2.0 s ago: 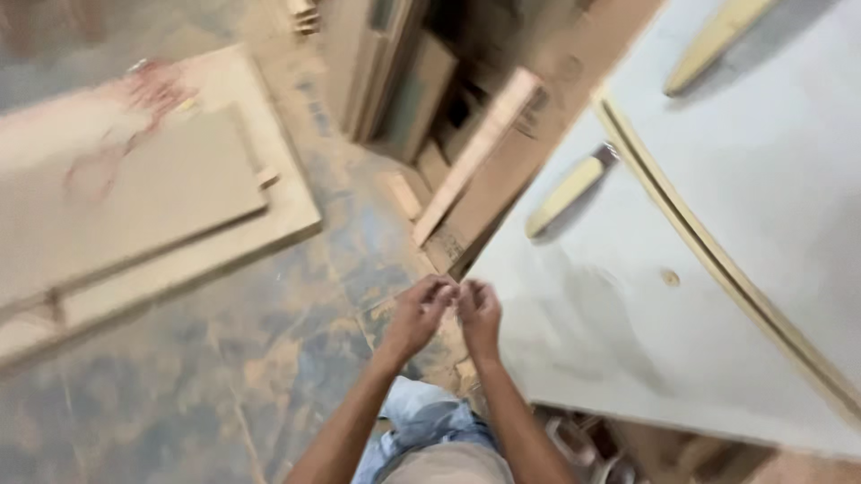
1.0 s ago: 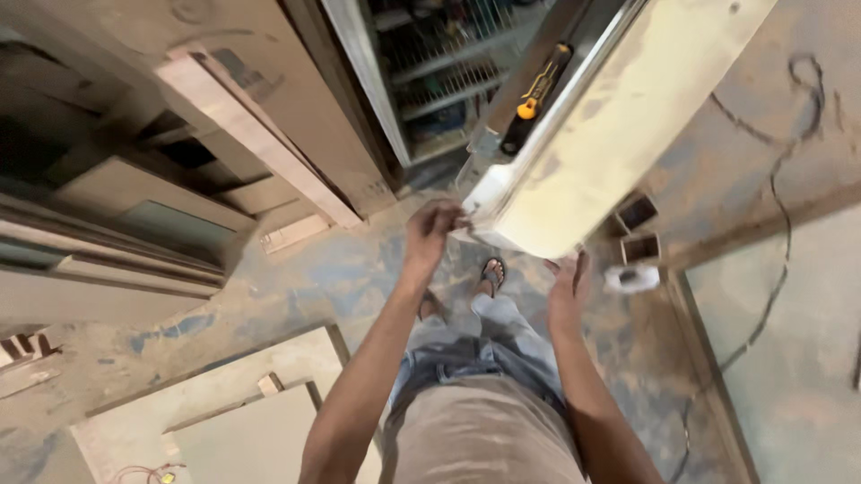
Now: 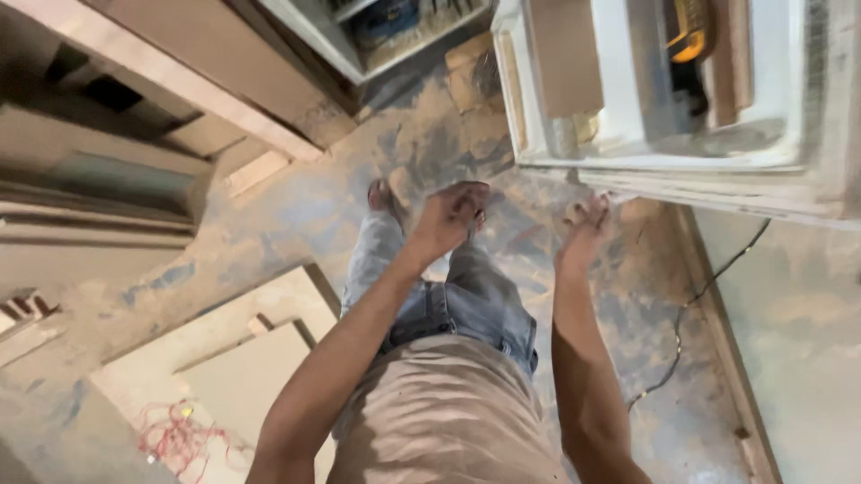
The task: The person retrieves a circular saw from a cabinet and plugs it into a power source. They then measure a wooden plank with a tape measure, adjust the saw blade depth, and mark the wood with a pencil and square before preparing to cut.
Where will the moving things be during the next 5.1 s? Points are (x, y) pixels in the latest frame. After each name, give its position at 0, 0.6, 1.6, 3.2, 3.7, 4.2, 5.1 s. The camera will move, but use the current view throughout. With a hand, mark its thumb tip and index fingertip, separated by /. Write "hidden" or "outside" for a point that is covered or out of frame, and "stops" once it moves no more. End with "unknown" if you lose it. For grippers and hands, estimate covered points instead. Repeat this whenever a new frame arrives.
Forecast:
white refrigerator-cabinet lower door: (679, 101) (626, 102) (626, 102) (626, 102) (626, 102) (677, 255) outside
green circular saw with black cord: hidden hidden hidden (413, 195) (541, 320) (607, 365) (668, 141)
left hand: (475, 202)/(486, 193) (416, 170)/(428, 162) (345, 154)/(334, 145) (400, 206)/(398, 178) (524, 298)/(522, 256) (813, 284)/(826, 272) outside
right hand: (601, 201)/(610, 192) (443, 192)/(438, 190) outside (423, 246)/(442, 236) (566, 345)/(564, 347) (632, 389)/(628, 383) (746, 130)/(713, 139)

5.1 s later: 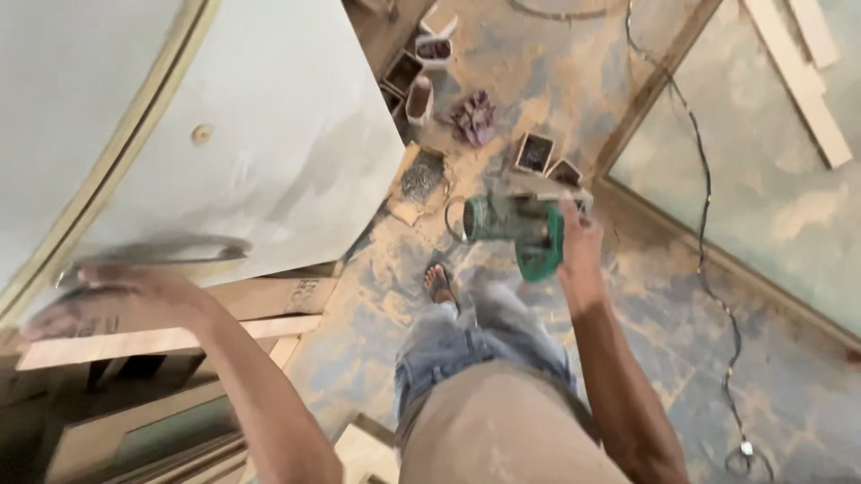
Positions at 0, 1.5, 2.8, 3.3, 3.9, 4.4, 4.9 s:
green circular saw with black cord: (525, 226) outside outside outside outside outside outside
left hand: (111, 273)/(53, 323) outside outside outside outside outside outside
right hand: (565, 196)/(554, 208) outside outside outside outside outside outside

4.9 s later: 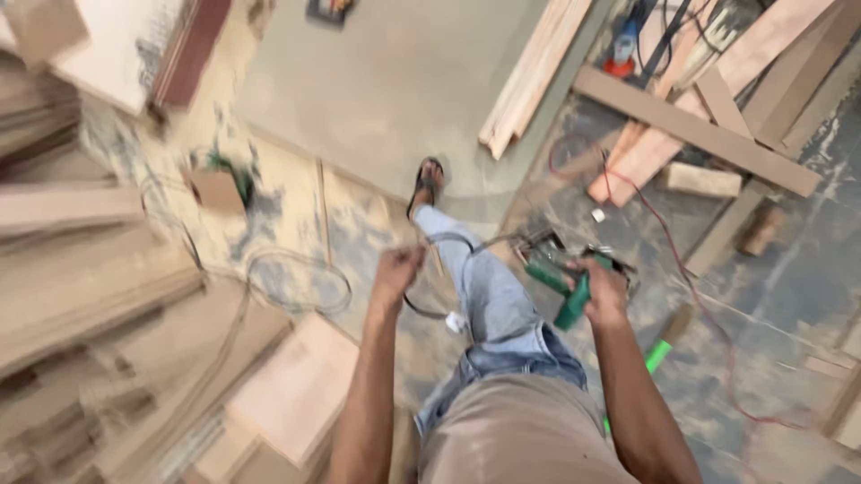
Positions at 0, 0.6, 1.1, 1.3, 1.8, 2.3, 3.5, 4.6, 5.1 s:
green circular saw with black cord: (572, 278) (484, 149) (314, 168) (287, 147) (278, 147) (320, 219) hidden (326, 225) (326, 225)
red extension cord with white socket: (592, 168) (592, 168) (592, 168) (592, 168) (592, 168) (592, 168) (587, 186) hidden (349, 293)
left hand: (424, 248)/(423, 265) (402, 126)/(381, 115) outside outside (361, 6)/outside (360, 215)/(376, 234) (546, 185)/(544, 185) (552, 176)/(564, 175) (455, 180)/(456, 186)
right hand: (581, 259)/(580, 259) (505, 158)/(502, 163) (322, 186)/(322, 184) (289, 167)/(288, 165) (279, 141)/(278, 148) (321, 217)/(317, 214) (603, 194)/(622, 196) unknown

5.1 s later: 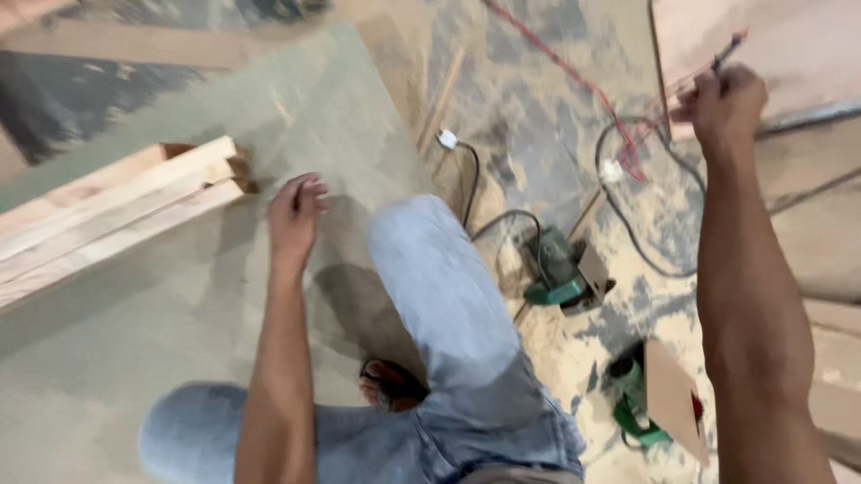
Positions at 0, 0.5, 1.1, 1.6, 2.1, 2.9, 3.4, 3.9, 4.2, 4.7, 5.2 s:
green circular saw with black cord: (565, 272) (565, 272) (565, 272) (565, 272) (565, 272) (565, 272) (565, 272) (581, 283) (576, 280) (550, 207) (539, 209)
red extension cord with white socket: (626, 141) (573, 141) (550, 151) (540, 168) (544, 129) (541, 157) (542, 157) (539, 172) (541, 93) stops
left hand: (309, 192)/(317, 183) (486, 192)/(487, 193) (495, 204)/(490, 197) (472, 164)/(477, 171) (502, 189)/(505, 199) (495, 221)/(489, 225) (503, 231)/(498, 236) (583, 300)/(572, 272) (581, 298)/(566, 275) (529, 225)/(526, 225) (510, 236)/(499, 232)
right hand: (704, 84)/(697, 92) (582, 153)/(593, 141) (515, 165)/(499, 164) (484, 248)/(473, 224) (537, 193)/(532, 170) (519, 225)/(511, 205) (522, 236)/(512, 216) (670, 171)/(687, 159) (670, 262)/(669, 257) (594, 218)/(573, 209) (556, 219)/(551, 217)

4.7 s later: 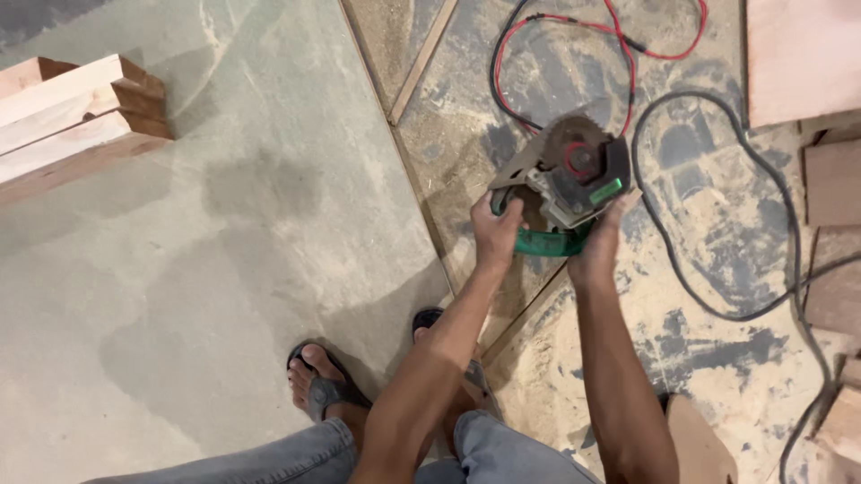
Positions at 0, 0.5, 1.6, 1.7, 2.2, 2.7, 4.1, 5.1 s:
green circular saw with black cord: (562, 186) (542, 189) (479, 190) stops
yellow and black tape measure: hidden hidden hidden outside outside (39, 459) outside (10, 467)
long pale wooden plank: (74, 156) (74, 156) (74, 156) (74, 156) (74, 156) (50, 143) outside outside
left hand: (522, 204)/(521, 204) (502, 218)/(491, 211) (173, 198)/(181, 188) (33, 255)/(36, 228) outside (51, 450)/(73, 428) (60, 438)/outside (60, 424)/(47, 435)
right hand: (620, 206)/(593, 191) (563, 201)/(557, 198) (262, 215)/(248, 195) (136, 287)/(115, 276) (91, 327)/(81, 312) (131, 140)/(123, 96) (45, 441)/(13, 442) (44, 346)/(35, 344)

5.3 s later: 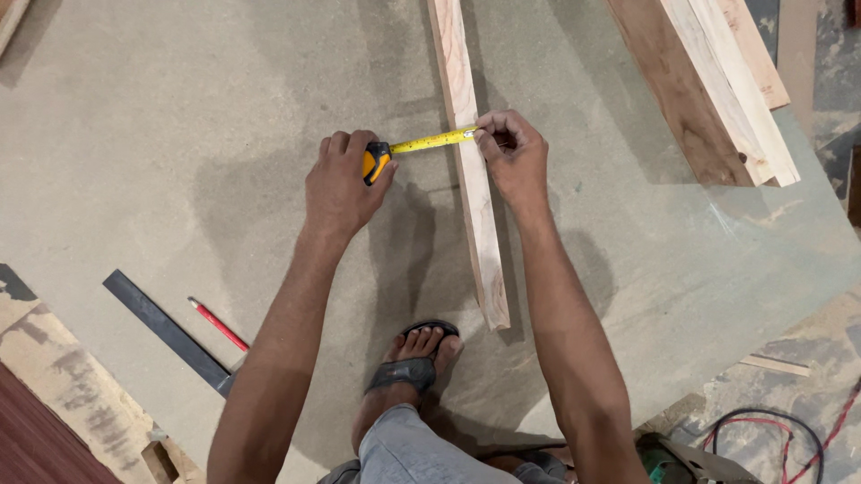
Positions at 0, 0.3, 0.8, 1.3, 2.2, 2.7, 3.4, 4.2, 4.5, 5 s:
green circular saw with black cord: (689, 463) (689, 463) (689, 463) (689, 463) (689, 463) (694, 483) outside (674, 477) outside (693, 436)
yellow and black tape measure: (374, 161) (371, 159) (379, 172) (344, 171) (608, 368) (699, 436) (694, 431) (698, 366) (667, 353) (667, 353)
long pale wooden plank: (468, 155) (468, 155) (460, 124) (520, 3) (606, 115) stops
left hand: (394, 168)/(373, 144) (388, 165)/(375, 139) (399, 174)/(365, 127) (362, 169)/(349, 150) unknown
right hand: (480, 132)/(481, 125) (480, 131)/(480, 123) (463, 204)/(484, 165) (546, 109)/(576, 92) outside outside outside outside outside outside/(700, 453)

